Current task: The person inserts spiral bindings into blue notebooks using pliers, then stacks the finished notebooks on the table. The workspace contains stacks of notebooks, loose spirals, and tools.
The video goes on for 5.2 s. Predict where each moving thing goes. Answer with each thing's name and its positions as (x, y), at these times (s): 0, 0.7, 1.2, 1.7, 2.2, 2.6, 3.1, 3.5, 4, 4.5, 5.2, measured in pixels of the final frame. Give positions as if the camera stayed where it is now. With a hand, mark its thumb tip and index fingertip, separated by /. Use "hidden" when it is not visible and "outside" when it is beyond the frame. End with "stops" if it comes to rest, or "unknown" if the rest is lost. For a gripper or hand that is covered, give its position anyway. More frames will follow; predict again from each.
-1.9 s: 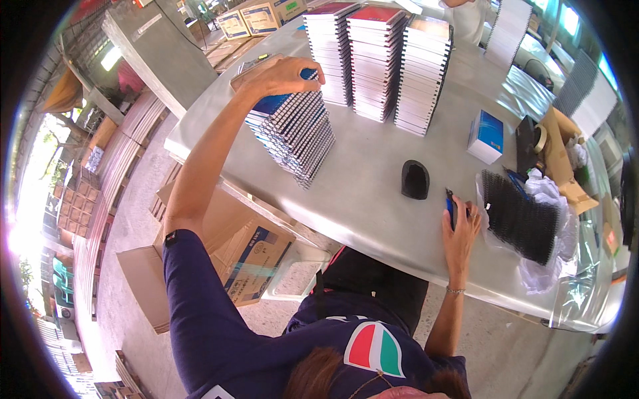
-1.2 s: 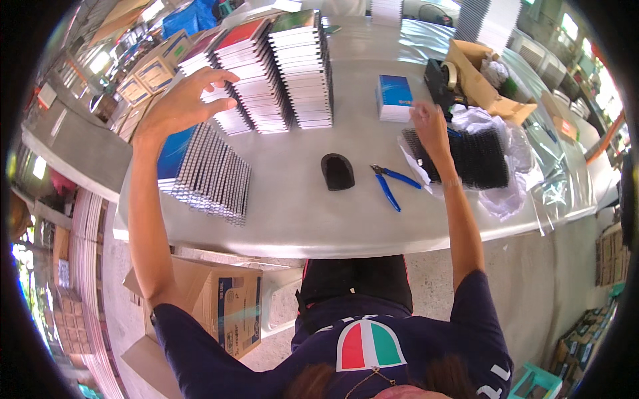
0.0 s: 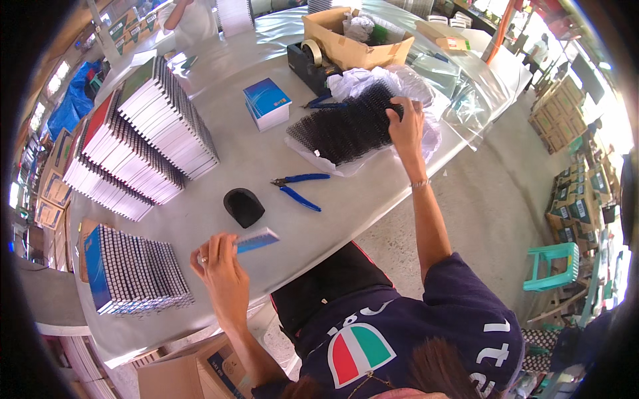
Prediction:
black curved rubber pad: (244, 206) (244, 206) (244, 206) (244, 206) (244, 206) (244, 206) (244, 206) (244, 206) (244, 206) (244, 206) (263, 227)
small blue notebook: (250, 242) (256, 255) (252, 257) (248, 254) (244, 253) (243, 254) (242, 255) (242, 255) (243, 253) (244, 258) (229, 258)
black spiral binding coil: hidden hidden (396, 104) (393, 93) (297, 205) (305, 216) (303, 219) (306, 224) (304, 216) (298, 241) (282, 249)
left hand: (232, 250)/(232, 240) (278, 247)/(246, 251) (280, 240)/(253, 247) (278, 239)/(254, 244) (278, 240)/(265, 237) unknown
right hand: (389, 110)/(392, 99) (382, 124)/(389, 109) (400, 122)/(403, 114) (402, 105)/(404, 102) (293, 214)/(287, 207) (287, 235)/(281, 230) (284, 234)/(277, 230) (282, 236)/(279, 228) (276, 235)/(271, 225) (268, 254)/(256, 237) (268, 219)/(242, 233)

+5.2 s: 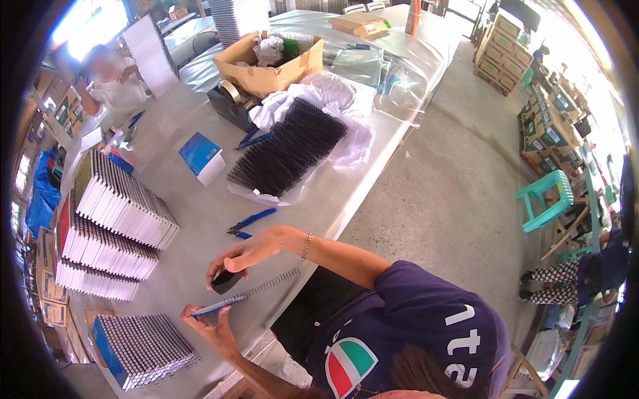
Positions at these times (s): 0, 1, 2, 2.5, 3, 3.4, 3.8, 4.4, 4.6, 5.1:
blue-handled pliers: (248, 223) (248, 223) (248, 223) (248, 223) (248, 223) (239, 226) (249, 239) (237, 324) (237, 325) (250, 287)
black curved rubber pad: (227, 278) (250, 281) (233, 292) (223, 292) (220, 296) (220, 250) stops
small blue notebook: (217, 310) (230, 310) (224, 314) (228, 309) (224, 311) (217, 294) (223, 295) (223, 293) (222, 294) (195, 320)
black spiral binding coil: (262, 287) (274, 288) (259, 296) (249, 298) (243, 301) (216, 272) (223, 275) (223, 275) (221, 275) (189, 293)
left hand: (224, 307)/(194, 305) (246, 304)/(210, 305) (248, 302)/(193, 297) (251, 301)/(194, 291) (251, 300)/(195, 289) (218, 292)/(198, 296) (213, 304)/(209, 301) (219, 311)/(210, 301) (220, 314)/(211, 302) (200, 327)/(189, 324)
right hand: (225, 271)/(215, 287) (265, 297)/(233, 276) (253, 306)/(223, 288) (243, 307)/(215, 294) (235, 310)/(207, 296) (235, 244)/(225, 210) (256, 252)/(242, 223) (253, 323)/(226, 308) (254, 325)/(228, 310) (258, 288)/(242, 277)

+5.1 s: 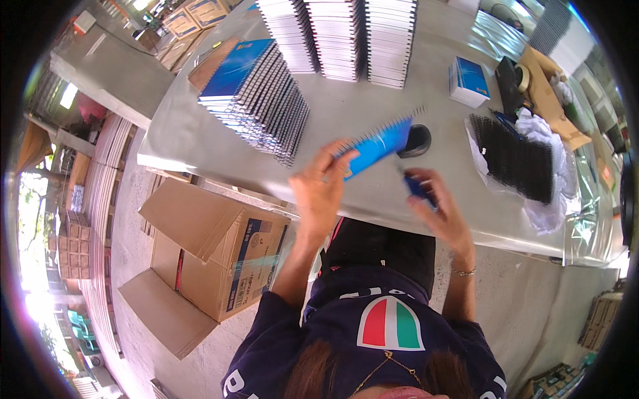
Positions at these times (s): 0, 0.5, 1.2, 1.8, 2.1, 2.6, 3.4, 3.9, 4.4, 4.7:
blue-handled pliers: (416, 188) (451, 160) (451, 161) (460, 165) stops
small blue notebook: (373, 149) (227, 55) (236, 66) (241, 56) (240, 63) stops
small blue notebook: (472, 77) (472, 77) (472, 77) (472, 77) (472, 77) (472, 77) (470, 65) (412, 126) (386, 165) (392, 170)
black spiral binding coil: (379, 130) (207, 41) (217, 54) hidden hidden hidden hidden hidden hidden hidden
left hand: (346, 155)/(342, 142) (194, 58)/(191, 58) (201, 78)/(205, 80) (271, 61)/(222, 28) (275, 77)/(231, 36) (270, 69)/(227, 29) (398, 143)/(396, 129) (386, 125)/(384, 111) (372, 166)/(383, 157) (393, 177)/(390, 160)
right hand: (414, 195)/(414, 174) (448, 166)/(453, 149) (450, 166)/(453, 149) (433, 146)/(439, 132) (446, 148)/(448, 139) (474, 123)/(476, 117) (470, 84)/(477, 80) (454, 148)/(464, 141) (524, 175)/(538, 172) (527, 179)/(537, 172)

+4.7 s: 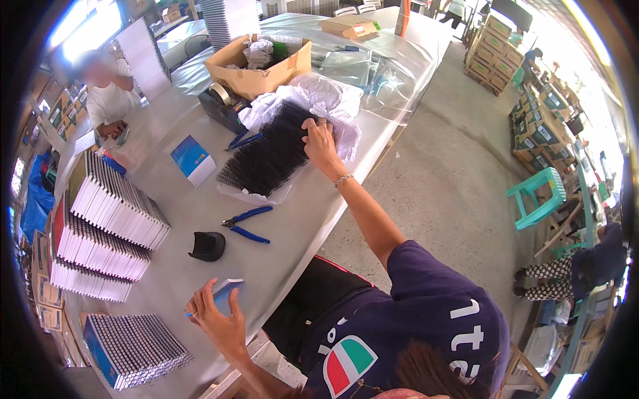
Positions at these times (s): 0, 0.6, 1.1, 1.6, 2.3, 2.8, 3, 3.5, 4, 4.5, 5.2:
black curved rubber pad: (208, 245) (208, 245) (208, 245) (208, 245) (208, 245) (208, 245) (208, 243) (199, 248) (217, 262) (220, 270) (205, 261)
small blue notebook: (219, 296) (213, 298) (212, 298) (209, 298) (202, 292) (202, 299) (198, 306) (198, 305) (200, 302) (206, 305) (201, 302)
black spiral binding coil: (300, 114) (290, 118) (246, 241) (247, 253) (237, 246) (239, 251) (242, 263) (247, 264) (247, 265) (242, 276) (224, 278)
left hand: (230, 291)/(214, 286) (239, 274)/(222, 284) (239, 271)/(224, 278) (238, 270)/(225, 272) (217, 282)/(210, 276) (223, 279)/(193, 286) (219, 287)/(187, 293) (227, 283)/(190, 289) (225, 284)/(189, 290) (226, 288)/(185, 288) (218, 291)/(180, 282)
right hand: (306, 138)/(304, 124) (309, 123)/(305, 115) (242, 252)/(235, 245) (240, 261)/(233, 257) (227, 257)/(225, 251) (224, 254)/(218, 247) (213, 244)/(205, 232) (212, 258)/(208, 245) (230, 269)/(232, 262) (227, 271)/(231, 263) (220, 273)/(225, 259)

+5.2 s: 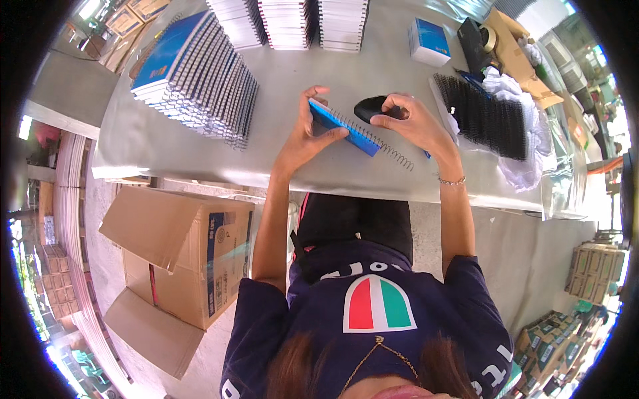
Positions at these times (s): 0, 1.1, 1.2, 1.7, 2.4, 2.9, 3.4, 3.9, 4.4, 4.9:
blue-handled pliers: (426, 148) (426, 148) (423, 124) (441, 131) (340, 162) (347, 185) (429, 116) stops
small blue notebook: (343, 128) (354, 124) (356, 126) (358, 127) (357, 124) (359, 126) (183, 7) (159, 38) (181, 50) (180, 55)
black spiral binding coil: (367, 137) (356, 111) (361, 114) (366, 116) (356, 113) (358, 114) outside (177, 29) (201, 47) (196, 53)
left hand: (349, 138)/(325, 93) (345, 121)/(327, 109) (339, 121)/(328, 113) (337, 120)/(336, 111) (323, 131)/(328, 120) (327, 137)/(329, 123) (132, 27)/(139, 13) outside (218, 12)/(229, 23) (231, 22)/(227, 22)
right hand: (375, 131)/(385, 128) (404, 118)/(421, 101) (415, 133)/(435, 121) (428, 135)/(444, 120) (336, 168)/(345, 138) (358, 158)/(340, 153) (420, 114)/(423, 101) stops

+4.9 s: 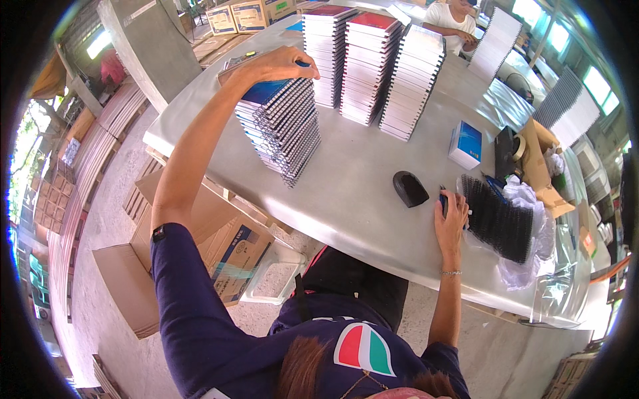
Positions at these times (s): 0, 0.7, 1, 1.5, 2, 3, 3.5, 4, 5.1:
black spiral binding coil: (283, 90) (282, 90) (279, 91) (282, 89) (251, 75) (251, 75) (251, 75) hidden hidden
left hand: (318, 78)/(313, 74) (313, 82)/(306, 72) (311, 80)/(305, 73) (319, 75)/(312, 67) (284, 26)/outside (291, 140)/(237, 126) (287, 141)/(240, 127) (283, 141)/(237, 126) (400, 213)/(415, 194)
right hand: (439, 204)/(444, 193) (438, 204)/(444, 193) (438, 203)/(444, 192) (438, 203)/(444, 192) (437, 204)/(443, 193) (439, 203)/(444, 192) (439, 204)/(444, 193) (437, 204)/(443, 192) (447, 185)/(452, 177)

